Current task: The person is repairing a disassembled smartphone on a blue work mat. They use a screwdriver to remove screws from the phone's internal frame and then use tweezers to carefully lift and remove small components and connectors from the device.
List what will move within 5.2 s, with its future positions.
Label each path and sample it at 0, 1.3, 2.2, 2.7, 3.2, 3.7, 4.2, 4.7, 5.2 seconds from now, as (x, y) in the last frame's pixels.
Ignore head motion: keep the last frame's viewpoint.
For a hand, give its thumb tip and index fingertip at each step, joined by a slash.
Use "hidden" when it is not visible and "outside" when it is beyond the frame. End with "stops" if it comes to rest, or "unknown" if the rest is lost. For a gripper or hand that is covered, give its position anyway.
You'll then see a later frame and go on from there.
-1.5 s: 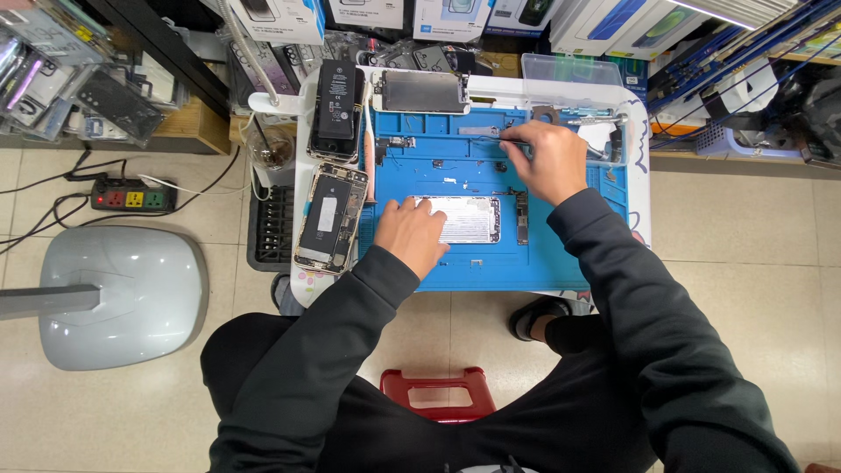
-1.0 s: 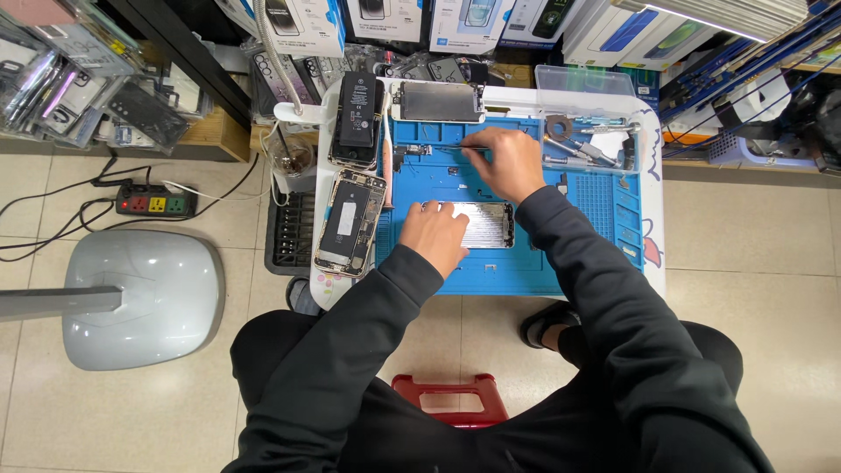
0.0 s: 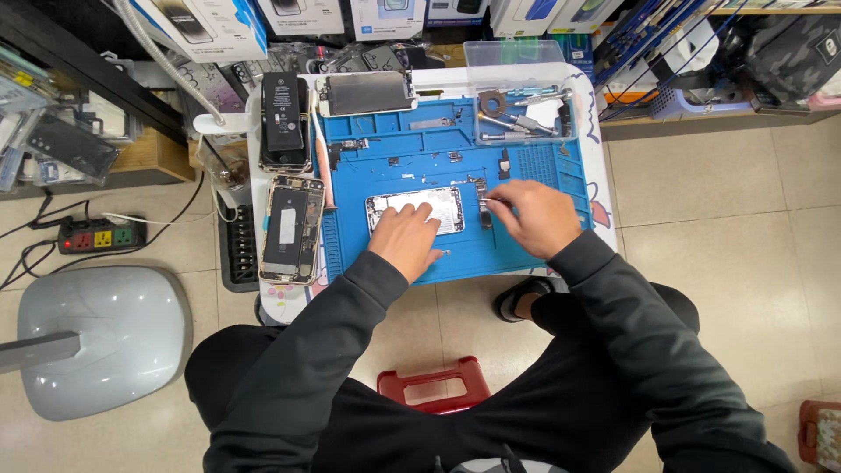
curved metal tweezers: (499, 201) (478, 214) (480, 210) (480, 210) (482, 210) (486, 209) (488, 217) (485, 214) (475, 207)
left hand: (437, 253)/(433, 225) (435, 244)/(446, 212) (436, 244)/(443, 219) (436, 245)/(442, 220) (436, 245)/(442, 220) (436, 244)/(442, 220) (436, 244)/(441, 219) (445, 245)/(446, 213) (442, 211)/(444, 200)
right hand: (491, 201)/(491, 202) (480, 210)/(473, 211) (481, 211)/(474, 212) (481, 211)/(477, 215) (477, 213)/(475, 212) (481, 211)/(474, 206) (488, 223)/(486, 214) (481, 217)/(476, 211) (471, 207)/(464, 204)

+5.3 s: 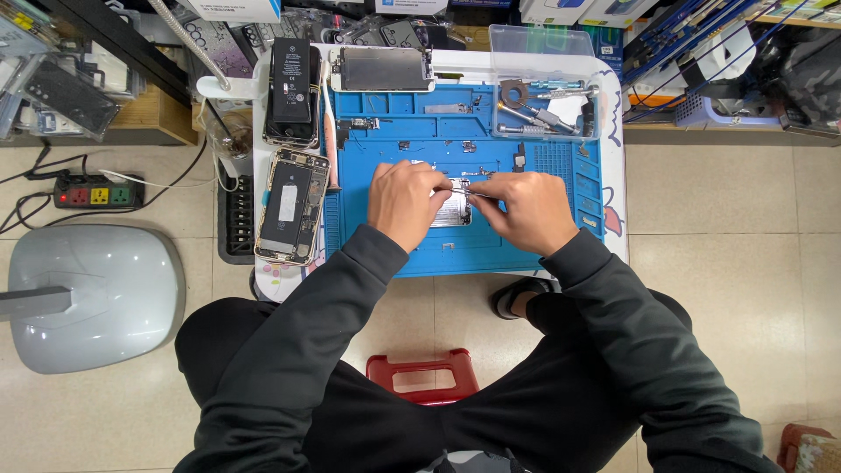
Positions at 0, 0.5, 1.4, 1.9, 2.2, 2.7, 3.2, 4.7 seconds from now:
curved metal tweezers: (478, 193) (510, 180) (519, 176) (583, 141) (575, 159) (572, 166) (568, 176) (568, 176)
left hand: (446, 193)/(447, 188) (405, 131)/(399, 130) (391, 123)/(384, 123) (417, 194)/(413, 186) (405, 233)/(407, 211) (388, 227)/(387, 185) (386, 227)/(388, 181) (437, 211)/(448, 187)
right hand: (474, 193)/(467, 189) (490, 176)/(486, 170) (503, 173)/(501, 165) (572, 146)/(576, 140) (571, 160)/(577, 159) (535, 137)/(548, 133) (466, 189)/(463, 175) (510, 142)/(506, 147)

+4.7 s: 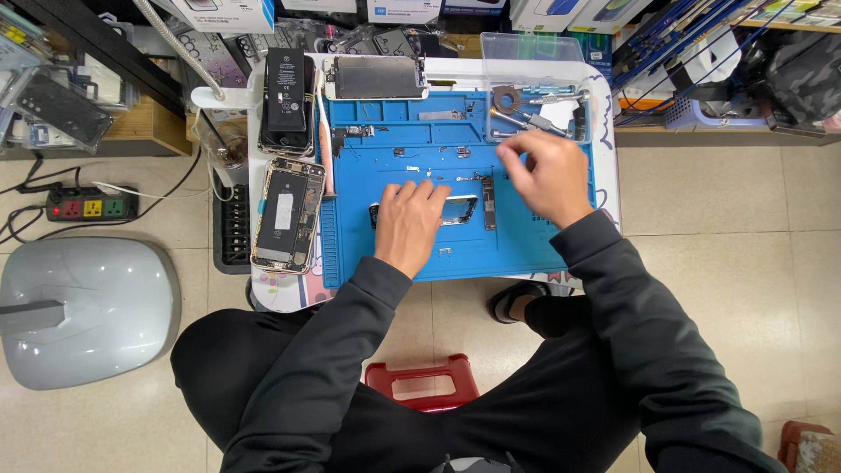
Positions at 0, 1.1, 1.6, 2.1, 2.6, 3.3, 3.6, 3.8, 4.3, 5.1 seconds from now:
silver precision screwdriver: (543, 124) (551, 116) (499, 183) (470, 192) (464, 191) (463, 191) (462, 192) (460, 190) (451, 190) (447, 189)
left hand: (434, 216)/(444, 192) (425, 198)/(441, 184) (435, 214)/(444, 182) (434, 215)/(443, 182) (436, 213)/(444, 181) (437, 213)/(443, 182) (437, 213)/(442, 182) (435, 213)/(440, 184) (436, 211)/(434, 187) (410, 215)/(422, 185)
right hand: (504, 147)/(500, 152) (544, 117)/(548, 110) (489, 175)/(491, 182) (458, 188)/(466, 190) (456, 188)/(465, 193) (456, 190)/(465, 194) (456, 189)/(463, 193) (455, 190)/(456, 186) (451, 187)/(454, 191) (449, 180)/(449, 181)

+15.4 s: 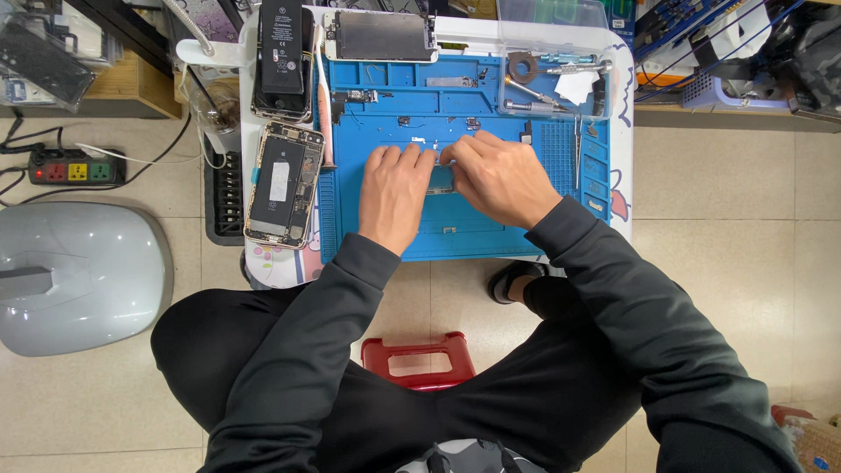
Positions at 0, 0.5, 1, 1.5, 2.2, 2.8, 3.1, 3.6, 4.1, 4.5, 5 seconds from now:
curved metal tweezers: (578, 152) (578, 152) (578, 152) (578, 152) (578, 152) (580, 156) (586, 156) (534, 170) (516, 205) (501, 200) (490, 197)
silver precision screwdriver: (452, 167) (455, 174) (476, 171) (570, 75) (561, 93) stops
right hand: (457, 163)/(452, 162) (457, 165)/(453, 167) (486, 142)/(473, 145) (592, 69)/(581, 66) (574, 99)/(572, 93) (575, 150)/(585, 119) (581, 140)/(578, 133) (537, 169)/(529, 152) (495, 200)/(494, 198) (481, 193)/(477, 197) (472, 193)/(469, 193)

